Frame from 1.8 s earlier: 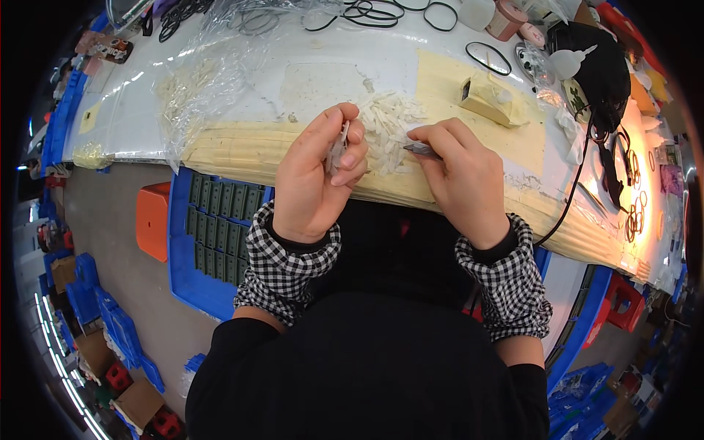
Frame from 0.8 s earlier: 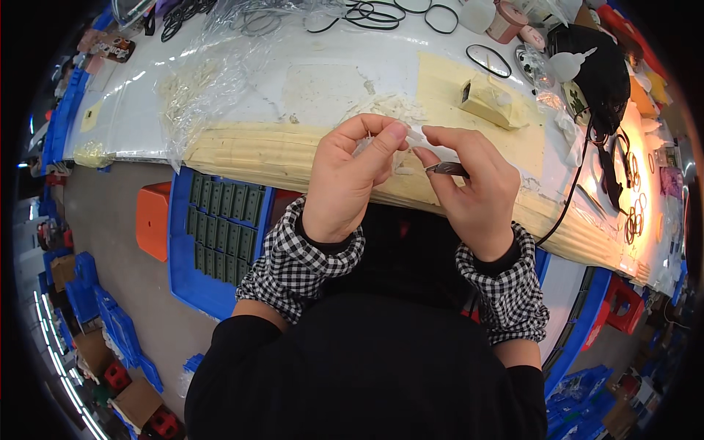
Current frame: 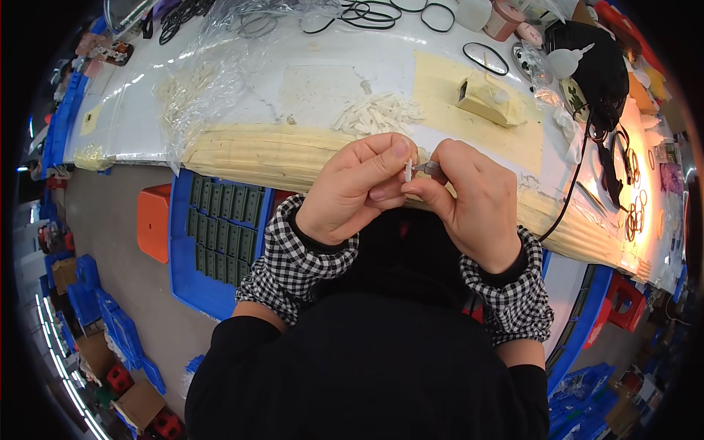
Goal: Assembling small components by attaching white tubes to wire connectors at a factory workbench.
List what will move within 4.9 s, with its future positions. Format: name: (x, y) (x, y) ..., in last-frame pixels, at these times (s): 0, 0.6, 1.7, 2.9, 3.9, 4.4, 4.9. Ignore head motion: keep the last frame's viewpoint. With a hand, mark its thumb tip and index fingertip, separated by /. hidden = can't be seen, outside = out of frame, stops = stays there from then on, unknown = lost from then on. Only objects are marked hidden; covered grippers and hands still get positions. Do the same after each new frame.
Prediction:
small metal trimming knife: (430, 168) (427, 172) (426, 174) (455, 150) (442, 194) (428, 170) (424, 177)
small white plastic piece: (408, 170) (407, 174) (405, 176) (376, 148) hidden hidden hidden
small white plastic piece: hidden hidden hidden hidden (407, 155) (407, 173) (403, 181)
left hand: (398, 140)/(407, 167) (398, 143)/(402, 170) (395, 144)/(402, 171) (364, 128)/(377, 139) (389, 137)/(403, 151) (394, 146)/(404, 166) (393, 151)/(398, 174)
right hand: (402, 186)/(442, 174) (404, 188)/(443, 177) (400, 191)/(440, 177) (434, 154)/(452, 153) (410, 167)/(421, 150) (401, 190)/(439, 177) (401, 196)/(438, 184)

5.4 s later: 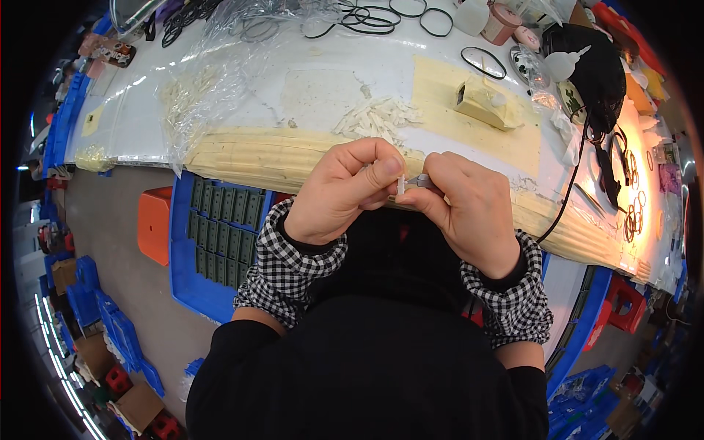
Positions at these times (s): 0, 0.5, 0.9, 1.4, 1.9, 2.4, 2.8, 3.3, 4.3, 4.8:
small metal trimming knife: (421, 180) (420, 184) (419, 185) (450, 152) (418, 166) (437, 174) (424, 179) (422, 181) stops
handful of small white plastic pieces: hidden (361, 170) (358, 171) (346, 167) (335, 164) hidden hidden hidden (372, 168) (371, 167)
small white plastic piece: (400, 185) (400, 187) (398, 187) (374, 157) hidden hidden hidden hidden hidden hidden
small white plastic piece: hidden hidden hidden hidden hidden (402, 169) (403, 183) (403, 186) stops
left hand: (393, 158)/(397, 177) (393, 161)/(395, 179) (395, 164)/(395, 179) (360, 135)/(374, 151) (341, 124)/(359, 124) (391, 146)/(401, 164) (392, 152)/(399, 177) (393, 157)/(398, 180) stops
right hand: (398, 199)/(436, 187) (399, 201)/(438, 189) (399, 201)/(439, 190) (425, 164)/(450, 162) (419, 171)/(422, 164) (398, 191)/(427, 168) (397, 199)/(434, 183) (399, 200)/(433, 186) (399, 201)/(435, 188) (400, 201)/(437, 191)

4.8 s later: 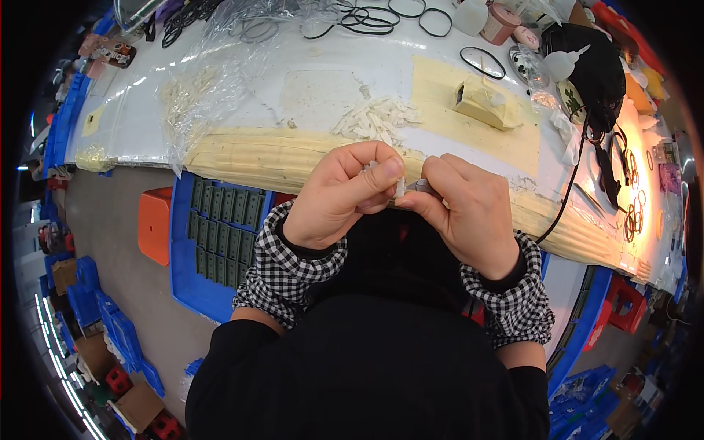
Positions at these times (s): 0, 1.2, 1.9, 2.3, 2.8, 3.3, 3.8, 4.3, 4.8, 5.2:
small metal trimming knife: (420, 186) (431, 155) (464, 200) (434, 184) (429, 188) (425, 191) (424, 193) (437, 152) (433, 153) (440, 157)
handful of small white plastic pieces: (370, 167) (335, 161) hidden hidden (378, 168) (372, 172) (371, 173) (357, 182) (352, 182) hidden
small white plastic piece: hidden hidden (413, 164) (412, 187) (409, 193) (405, 196) (405, 198) (377, 168) hidden hidden
left hand: (394, 158)/(394, 180) (337, 126)/(359, 130) (394, 147)/(406, 155) (401, 158)/(407, 178) (403, 167)/(404, 184) (399, 171)/(401, 187) (397, 173)/(396, 190) (363, 146)/(375, 160) (365, 140)/(385, 146) (381, 143)/(398, 144)
right hand: (398, 201)/(436, 191) (441, 160)/(435, 147) (417, 187)/(432, 163) (402, 212)/(446, 194) (402, 212)/(442, 195) (400, 213)/(439, 198) (400, 217)/(439, 202) (437, 158)/(444, 151) (439, 162)/(440, 149) (438, 153)/(433, 139)

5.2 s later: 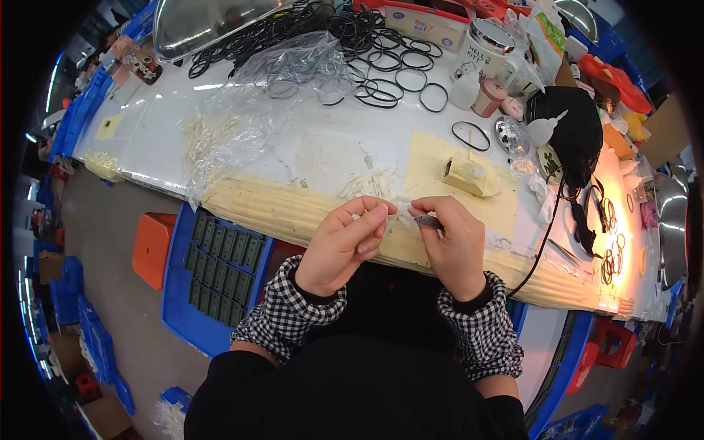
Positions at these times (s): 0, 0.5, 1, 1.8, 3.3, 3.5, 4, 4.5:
small metal trimming knife: (428, 221) (455, 243) (445, 245) (425, 228) (417, 232) stops
small white plastic piece: (405, 208) (411, 211) (413, 212) (407, 227) (402, 231) stops
left hand: (380, 208)/(394, 209) (398, 209)/(404, 212) (402, 196)/(407, 209) (402, 202)/(403, 225) (397, 212)/(402, 226) stops
right hand: (426, 218)/(423, 206) (417, 218)/(425, 209) (414, 223)/(426, 214) (402, 241)/(434, 235) (397, 242)/(430, 238) stops

